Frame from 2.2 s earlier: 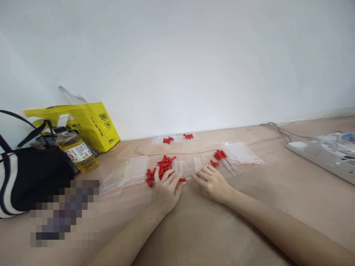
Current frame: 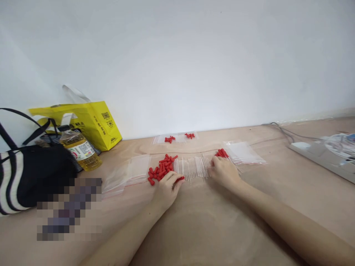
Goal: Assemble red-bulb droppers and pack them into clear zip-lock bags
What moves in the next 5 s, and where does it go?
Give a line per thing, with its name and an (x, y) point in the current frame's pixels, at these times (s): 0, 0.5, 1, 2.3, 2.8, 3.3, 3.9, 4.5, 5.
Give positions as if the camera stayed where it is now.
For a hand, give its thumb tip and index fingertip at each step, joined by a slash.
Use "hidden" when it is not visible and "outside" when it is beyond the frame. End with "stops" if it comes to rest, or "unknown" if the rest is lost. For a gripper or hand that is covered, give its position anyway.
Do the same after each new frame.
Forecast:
red rubber bulb: (180, 179) (181, 178) (179, 178) (185, 183) (186, 183) (187, 180) (186, 183) (215, 156) (212, 158)
clear glass dropper tube: hidden (214, 168) (191, 177) (194, 183) (194, 182) (196, 178) (195, 181) hidden hidden
right hand: (210, 168)/(212, 167) (216, 166)/(215, 162) (203, 180)/(193, 179) (198, 183)/(195, 186) (196, 183)/(193, 185) (200, 178)/(197, 178) (198, 181)/(196, 182) (218, 160)/(217, 164) (214, 164)/(215, 164)

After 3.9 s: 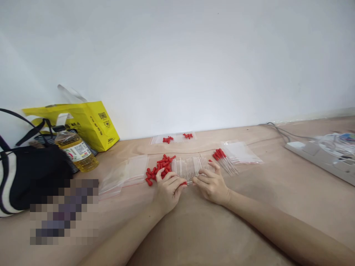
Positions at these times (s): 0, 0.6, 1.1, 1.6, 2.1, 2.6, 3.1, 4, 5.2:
red rubber bulb: (183, 183) (212, 156) (210, 159) stops
clear glass dropper tube: (192, 182) hidden hidden (218, 169) stops
red rubber bulb: (211, 162) (211, 162) (211, 162) (190, 169) (179, 176) (180, 179) stops
clear glass dropper tube: hidden hidden hidden hidden hidden (208, 166) (193, 174) (190, 180) (192, 179)
left hand: (186, 183)/(187, 185) (180, 181)/(182, 178) (180, 181)/(183, 182) (185, 177)/(187, 174) (181, 177)/(184, 173) (183, 180)/(184, 177) (183, 179)/(184, 176) (183, 181)/(184, 181) (185, 183)/(184, 178)
right hand: (195, 182)/(193, 183) (215, 160)/(214, 165) (212, 164)/(213, 164) (193, 174)/(195, 173) (207, 162)/(210, 164) (207, 161)/(211, 165) (201, 177)/(192, 171) (199, 182)/(190, 180) (198, 179)/(189, 179)

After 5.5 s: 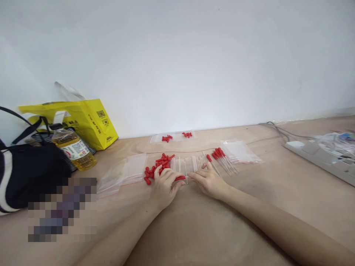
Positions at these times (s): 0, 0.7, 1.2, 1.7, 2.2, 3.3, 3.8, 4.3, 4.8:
red rubber bulb: (181, 178) (181, 178) (203, 151) (211, 155) hidden hidden hidden hidden hidden
clear glass dropper tube: (191, 177) (191, 177) (212, 157) hidden hidden hidden hidden hidden hidden
red rubber bulb: hidden hidden hidden hidden (163, 172) (174, 175) (174, 174) (180, 177) (182, 182)
clear glass dropper tube: hidden hidden hidden hidden (207, 166) (193, 169) (187, 173) (190, 176) (190, 180)
left hand: (183, 181)/(183, 178) (183, 179)/(185, 179) (173, 172)/(175, 169) (176, 176)/(177, 176) (173, 175)/(169, 172) (177, 175)/(177, 169) (176, 175)/(179, 173) (180, 180)/(184, 175) (182, 183)/(186, 181)
right hand: (196, 178)/(189, 177) (192, 180)/(188, 179) (211, 159)/(209, 159) (215, 161)/(215, 165) (208, 164)/(211, 166) (200, 170)/(198, 171) (202, 177)/(189, 172) (195, 180)/(187, 175) (198, 182)/(186, 178)

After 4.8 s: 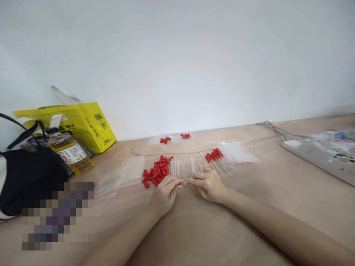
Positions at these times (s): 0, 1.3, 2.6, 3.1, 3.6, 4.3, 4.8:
red rubber bulb: (180, 184) (178, 183) (211, 155) hidden hidden hidden hidden
clear glass dropper tube: (189, 182) (190, 181) (217, 163) hidden hidden hidden hidden
red rubber bulb: hidden hidden hidden (161, 175) (159, 176) (168, 173) (172, 173)
clear glass dropper tube: hidden hidden hidden hidden (204, 168) (201, 160) (186, 175)
left hand: (180, 185)/(185, 183) (184, 184)/(183, 185) (174, 179)/(176, 179) (168, 174)/(165, 171) (164, 171)/(161, 175) (170, 174)/(172, 171) (172, 175)/(176, 170)
right hand: (197, 184)/(185, 180) (193, 181)/(189, 182) (215, 160)/(215, 161) (208, 162)/(210, 163) (206, 168)/(210, 171) (204, 164)/(206, 169) (196, 177)/(197, 179)

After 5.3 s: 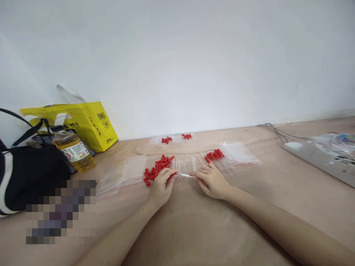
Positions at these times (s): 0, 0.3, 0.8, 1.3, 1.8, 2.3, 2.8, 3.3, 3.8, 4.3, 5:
red rubber bulb: (173, 174) (177, 178) (176, 180) (180, 182) (180, 185) (180, 183) (211, 155) hidden hidden hidden hidden
clear glass dropper tube: (187, 176) (187, 176) (188, 180) (190, 180) (191, 182) (191, 180) (216, 163) hidden hidden hidden hidden
red rubber bulb: hidden hidden hidden hidden hidden hidden hidden hidden (165, 176) (172, 176) (179, 176)
clear glass dropper tube: hidden hidden hidden hidden hidden hidden hidden hidden (203, 162) (200, 152) (193, 173)
left hand: (176, 175)/(180, 173) (179, 179)/(183, 174) (179, 181)/(180, 174) (182, 184)/(186, 174) (185, 185)/(185, 185) (184, 184)/(186, 182) (175, 179)/(176, 175) (177, 180)/(173, 171) (170, 175)/(169, 172) (175, 177)/(174, 176) (179, 179)/(176, 180)
right hand: (196, 179)/(191, 177) (193, 180)/(189, 178) (196, 182)/(186, 179) (197, 180)/(189, 180) (196, 181)/(192, 183) (194, 179)/(191, 182) (216, 159)/(216, 163) (212, 161)/(213, 162) (206, 160)/(207, 161) (204, 157)/(206, 157) (205, 176)/(198, 175)

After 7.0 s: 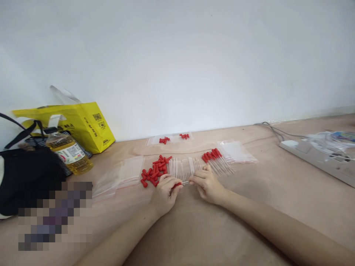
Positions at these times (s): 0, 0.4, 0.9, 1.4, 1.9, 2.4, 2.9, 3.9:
red rubber bulb: (178, 185) (178, 182) (178, 183) (175, 182) (210, 149) (211, 154) hidden hidden
clear glass dropper tube: (189, 183) (189, 180) (189, 181) (187, 180) (217, 159) hidden hidden hidden
red rubber bulb: hidden hidden hidden hidden hidden hidden (156, 172) (180, 179)
clear glass dropper tube: hidden hidden hidden hidden hidden (199, 169) (198, 167) (190, 176)
left hand: (181, 185)/(182, 187) (182, 184)/(183, 183) (182, 183)/(183, 183) (180, 183)/(182, 180) (172, 177)/(173, 173) (169, 176)/(169, 173) (161, 174)/(165, 173) (179, 180)/(181, 178)
right hand: (193, 182)/(189, 184) (192, 181)/(188, 183) (192, 181)/(189, 182) (191, 181)/(188, 182) (217, 159)/(215, 157) (213, 161)/(215, 161) (198, 164)/(203, 166) (195, 177)/(193, 177)

